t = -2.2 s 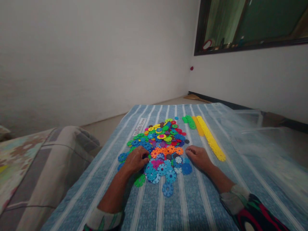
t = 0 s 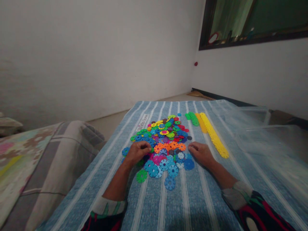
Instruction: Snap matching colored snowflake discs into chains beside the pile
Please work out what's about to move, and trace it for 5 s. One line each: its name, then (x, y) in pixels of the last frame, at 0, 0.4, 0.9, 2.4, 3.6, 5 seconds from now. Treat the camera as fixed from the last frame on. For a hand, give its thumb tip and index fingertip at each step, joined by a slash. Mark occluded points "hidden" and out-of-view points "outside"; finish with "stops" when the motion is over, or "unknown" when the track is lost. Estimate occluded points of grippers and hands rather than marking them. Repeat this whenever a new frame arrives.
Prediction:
small green snowflake disc: (152, 150) (164, 152) (175, 156) (178, 151) (178, 148) (185, 113)
left hand: (151, 149)/(150, 151) (162, 151)/(162, 153) (173, 155)/(175, 158) (175, 159)/(176, 155) (177, 150)/(175, 155) unknown
right hand: (189, 147)/(187, 149) (182, 152)/(179, 154) (177, 156)/(174, 158) (180, 150)/(180, 153) (179, 147)/(179, 149) (187, 115)/(186, 115)

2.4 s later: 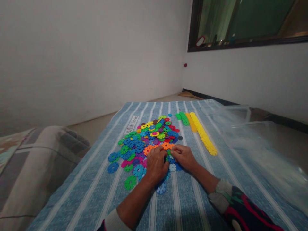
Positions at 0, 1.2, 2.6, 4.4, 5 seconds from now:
small green snowflake disc: (169, 153) (169, 150) (175, 113) (177, 116) (178, 117)
left hand: (166, 162)/(167, 158) (168, 152)/(165, 157) unknown
right hand: (171, 152)/(171, 155) (169, 149)/(169, 151) (178, 116)/(177, 116) (179, 118)/(179, 116) (180, 119)/(179, 117)

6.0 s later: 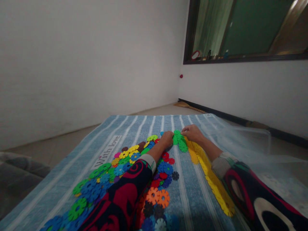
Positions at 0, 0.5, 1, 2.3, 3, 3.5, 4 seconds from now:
left hand: (173, 138)/(174, 139) (172, 139)/(173, 140) (172, 138)/(174, 138) (162, 138)/(165, 137) (159, 139)/(161, 138) (167, 170)/(169, 168) unknown
right hand: (182, 134)/(181, 134) (181, 135)/(180, 137) (186, 136)/(184, 139) (171, 191)/(168, 197) (172, 189)/(169, 196) (172, 185)/(171, 191) (172, 185)/(171, 192)

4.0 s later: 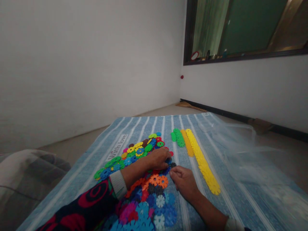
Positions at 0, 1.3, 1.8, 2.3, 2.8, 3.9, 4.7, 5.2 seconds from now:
blue snowflake disc: hidden hidden (164, 158) (163, 158) hidden (143, 146) (148, 139) (157, 136)

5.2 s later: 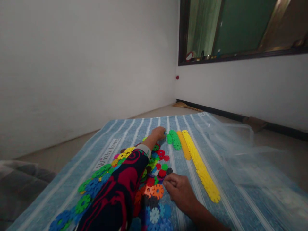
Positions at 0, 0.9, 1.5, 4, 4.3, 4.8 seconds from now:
blue snowflake disc: (152, 139) (165, 134) (165, 134) (165, 138) stops

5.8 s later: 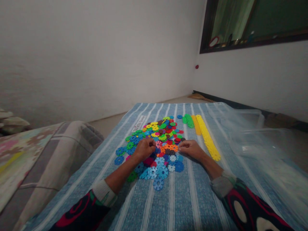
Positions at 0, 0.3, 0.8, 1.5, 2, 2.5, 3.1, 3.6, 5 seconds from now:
blue snowflake disc: (155, 148) (161, 151) (164, 153) (169, 158) (166, 155) stops
left hand: (153, 149)/(154, 149) (160, 148)/(160, 149) (161, 149)/(161, 150) (167, 154)/(168, 157) (163, 151)/(164, 153) stops
right hand: (178, 149)/(178, 151) (178, 159)/(178, 160) (174, 163)/(170, 159) (175, 167)/(171, 164) (175, 165)/(175, 166) (178, 170)/(178, 165) (179, 168)/(180, 165) (183, 173)/(177, 164) (176, 162)/(178, 157)

